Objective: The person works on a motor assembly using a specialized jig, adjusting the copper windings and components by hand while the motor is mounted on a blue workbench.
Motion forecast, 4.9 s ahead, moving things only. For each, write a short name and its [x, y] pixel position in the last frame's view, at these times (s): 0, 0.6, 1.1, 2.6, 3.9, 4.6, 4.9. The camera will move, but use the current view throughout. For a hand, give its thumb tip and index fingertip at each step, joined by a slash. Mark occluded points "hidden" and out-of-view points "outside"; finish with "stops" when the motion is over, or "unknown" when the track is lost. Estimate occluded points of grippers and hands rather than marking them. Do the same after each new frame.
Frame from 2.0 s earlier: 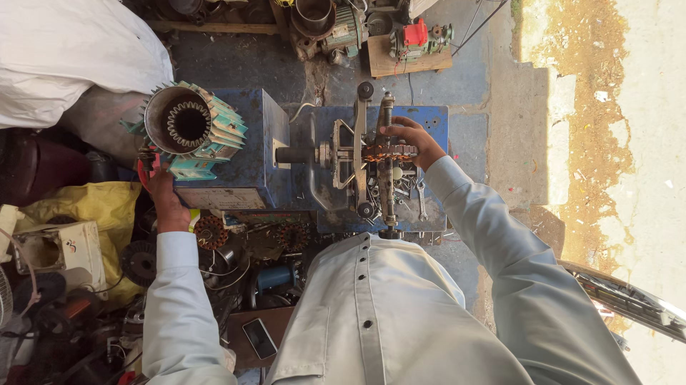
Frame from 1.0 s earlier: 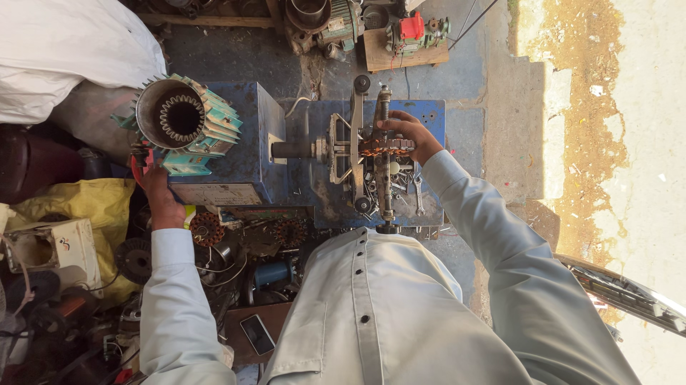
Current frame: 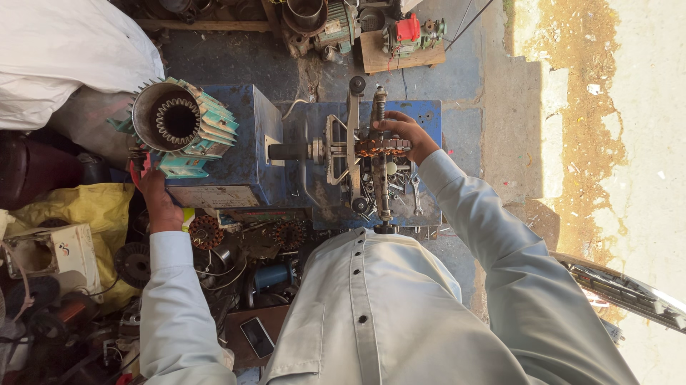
copper-wound fan stator: [383, 148] [383, 145] [383, 145] [384, 145] [393, 142] [397, 150] [401, 145]
left hand: [159, 170]/[163, 158] [160, 170]/[159, 161] [160, 170]/[160, 162] [160, 170]/[155, 158] [159, 159]/[153, 150] [371, 165]/[365, 148] [398, 193]/[403, 172]
right hand: [378, 126]/[381, 115] [378, 124]/[378, 113] [378, 124]/[380, 113] [378, 124]/[379, 114] [379, 165]/[397, 148] [404, 147]/[412, 131] [418, 158]/[420, 147]

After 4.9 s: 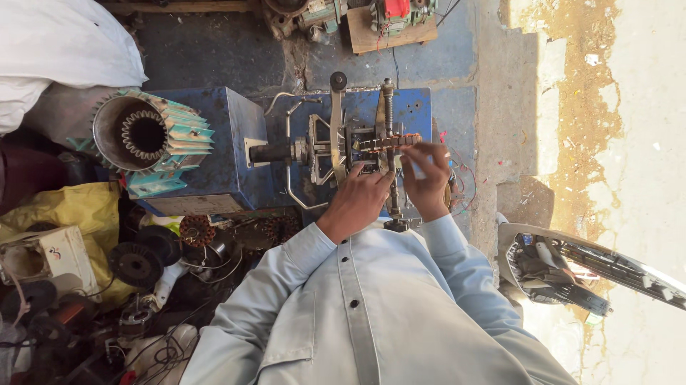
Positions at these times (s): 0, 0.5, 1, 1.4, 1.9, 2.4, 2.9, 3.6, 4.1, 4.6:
copper-wound fan stator: [390, 142] [395, 144] [388, 144] [389, 147] [389, 137] [395, 143] [371, 141] [373, 143] [378, 145] [381, 149]
left hand: [388, 193]/[392, 171] [388, 128]/[380, 128] [380, 127]/[376, 120] [381, 118]/[381, 102] [374, 102]/[369, 98] [371, 82]/[368, 89] [366, 80]/[368, 79] [376, 80]/[372, 70] [332, 176]/[336, 169] [115, 180]/[128, 165]
right hand: [407, 156]/[409, 145] [388, 177]/[392, 152] [382, 178]/[388, 153] [327, 212]/[314, 192] [419, 132]/[408, 131] [398, 147]/[405, 141] [396, 132]/[381, 129] [379, 141]/[370, 139] [422, 90]/[403, 98] [396, 95]/[376, 115]

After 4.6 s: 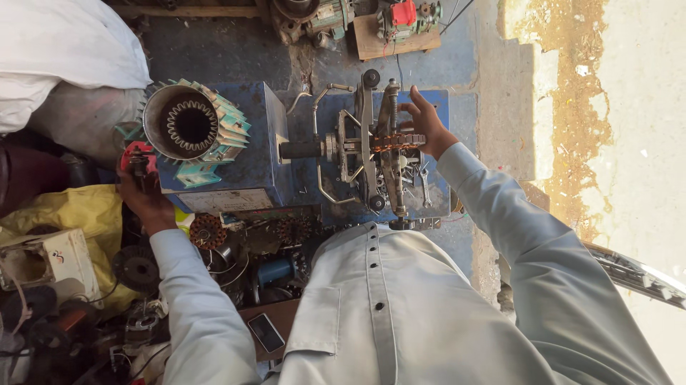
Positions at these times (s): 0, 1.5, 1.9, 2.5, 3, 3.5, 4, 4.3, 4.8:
left hand: [127, 169]/[140, 154] [306, 202]/[308, 199] [293, 208]/[294, 209] [158, 162]/[156, 149] [159, 165]/[161, 151] [162, 168]/[159, 153] [161, 167]/[163, 155] [163, 168]/[165, 153] [162, 166]/[156, 149]
right hand: [417, 87]/[393, 108] [402, 91]/[394, 104] [400, 88]/[394, 100] [397, 93]/[390, 94] [390, 105]/[392, 98] stops

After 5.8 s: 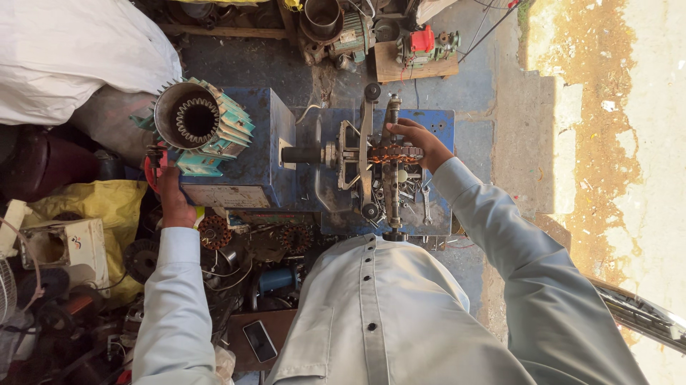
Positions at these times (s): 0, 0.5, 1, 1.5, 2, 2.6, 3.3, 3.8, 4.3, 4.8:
copper-wound fan stator: [394, 155] [396, 158] [394, 161] [393, 159] [390, 154] [396, 157] [393, 158] [393, 155] [402, 149] [407, 131]
left hand: [172, 168]/[174, 159] [176, 167]/[174, 152] [172, 169]/[176, 162] [178, 163]/[180, 161] [180, 161]/[185, 161] [181, 162]/[188, 162] [177, 168]/[183, 163] [174, 164]/[183, 156] [174, 156]/[175, 150] unknown
right hand: [390, 126]/[391, 121] [392, 128]/[393, 123] [392, 130]/[399, 125] [392, 130]/[395, 127] [390, 127]/[394, 124] [395, 129]/[398, 126] [390, 129]/[397, 125] [391, 126]/[395, 124] [411, 122]/[401, 115] [413, 115]/[404, 110]

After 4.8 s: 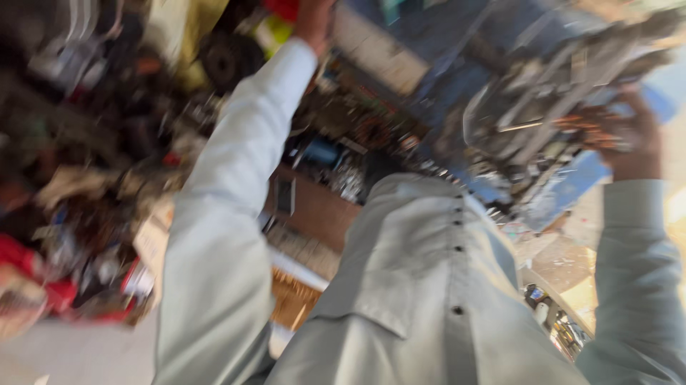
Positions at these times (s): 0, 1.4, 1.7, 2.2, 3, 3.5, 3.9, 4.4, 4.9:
copper-wound fan stator: [593, 130] [550, 142] [552, 144] [552, 139] stops
right hand: [623, 120]/[614, 105] [586, 114]/[581, 109] [589, 114]/[583, 109] stops

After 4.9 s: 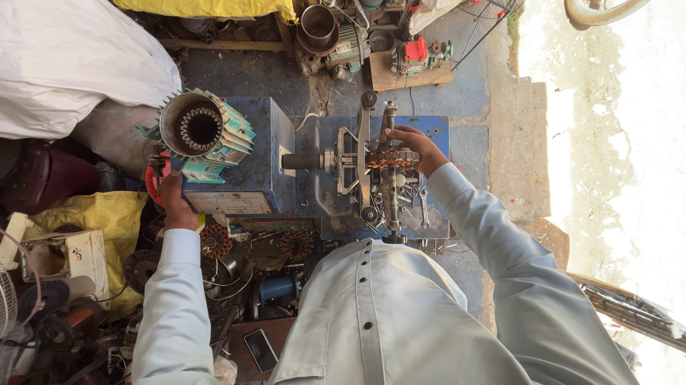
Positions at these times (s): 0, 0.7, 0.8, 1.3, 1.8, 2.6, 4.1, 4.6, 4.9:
copper-wound fan stator: [391, 158] [392, 157] [391, 157] [392, 158] [389, 157] [398, 147] [414, 150] [405, 154] [404, 159]
left hand: [174, 176]/[176, 170] [175, 175]/[178, 172] [174, 175]/[174, 170] [175, 176]/[179, 170] [171, 176]/[164, 166] [177, 160]/[172, 152] [406, 159]/[401, 163] [397, 180]/[393, 185] [386, 185]/[386, 190]
right hand: [388, 131]/[390, 129] [389, 130]/[392, 128] [389, 130]/[392, 127] [390, 130]/[389, 129] [388, 131]/[388, 127] [410, 149]/[427, 132] [411, 156]/[425, 134] [411, 158]/[413, 142] [405, 178]/[401, 165]

